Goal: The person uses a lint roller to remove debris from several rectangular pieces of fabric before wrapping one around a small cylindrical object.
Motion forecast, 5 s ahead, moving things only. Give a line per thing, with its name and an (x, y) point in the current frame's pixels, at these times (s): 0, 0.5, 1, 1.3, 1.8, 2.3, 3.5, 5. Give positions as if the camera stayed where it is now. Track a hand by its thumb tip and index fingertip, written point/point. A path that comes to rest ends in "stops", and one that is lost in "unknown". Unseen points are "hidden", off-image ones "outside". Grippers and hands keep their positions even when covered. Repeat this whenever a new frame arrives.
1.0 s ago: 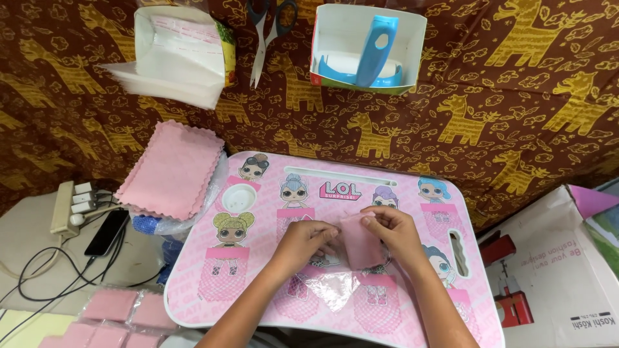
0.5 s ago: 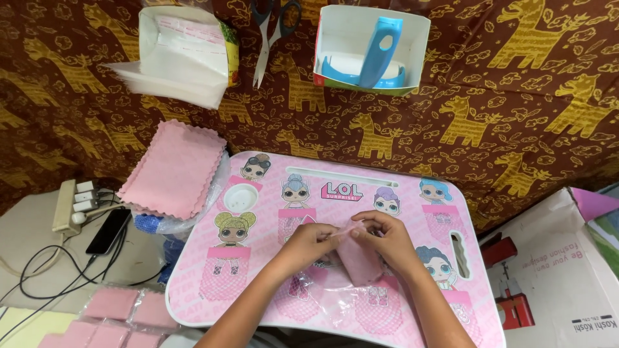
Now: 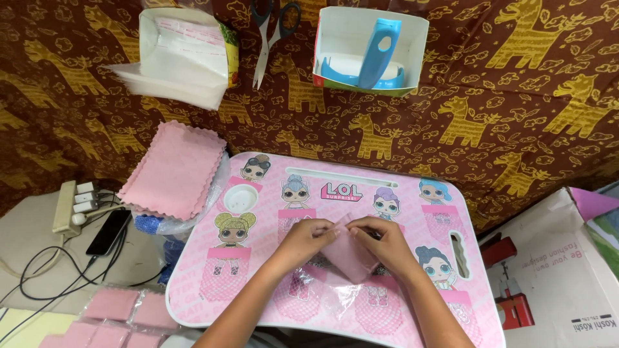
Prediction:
folded pink cloth: (350, 254) (344, 223) (345, 226) (346, 230) (344, 231) (352, 228) stops
small clear plastic bag: (337, 271) (345, 215) (346, 216) (348, 217) (345, 219) (351, 221) stops
left hand: (336, 233)/(340, 231) (321, 212)/(327, 202) (326, 209)/(332, 203) (328, 210)/(335, 206) (330, 200)/(326, 185) (332, 220)/(338, 208) (324, 209)/(333, 202) (329, 217)/(329, 203)
right hand: (352, 234)/(347, 228) (371, 228)/(372, 189) (368, 212)/(365, 209) (373, 209)/(370, 207) (366, 216)/(363, 213) (372, 208)/(361, 199) (376, 209)/(364, 196) (381, 214)/(375, 196)

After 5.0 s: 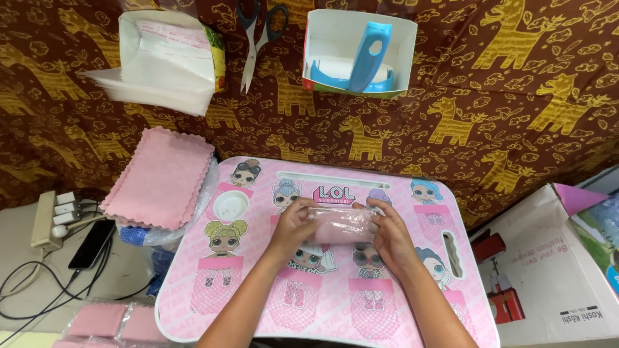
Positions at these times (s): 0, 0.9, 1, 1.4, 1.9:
folded pink cloth: (341, 228) (349, 212) (346, 208) (343, 215) (348, 216)
small clear plastic bag: (341, 223) (350, 213) (347, 207) (342, 210) (344, 213)
left hand: (320, 221)/(320, 208) (331, 223)/(339, 208) (332, 222)/(338, 201) (335, 228)/(337, 239) (320, 215)/(327, 210)
right hand: (372, 217)/(366, 200) (362, 224)/(371, 188) (389, 208)/(369, 190) (347, 235)/(348, 213) (367, 225)/(375, 194)

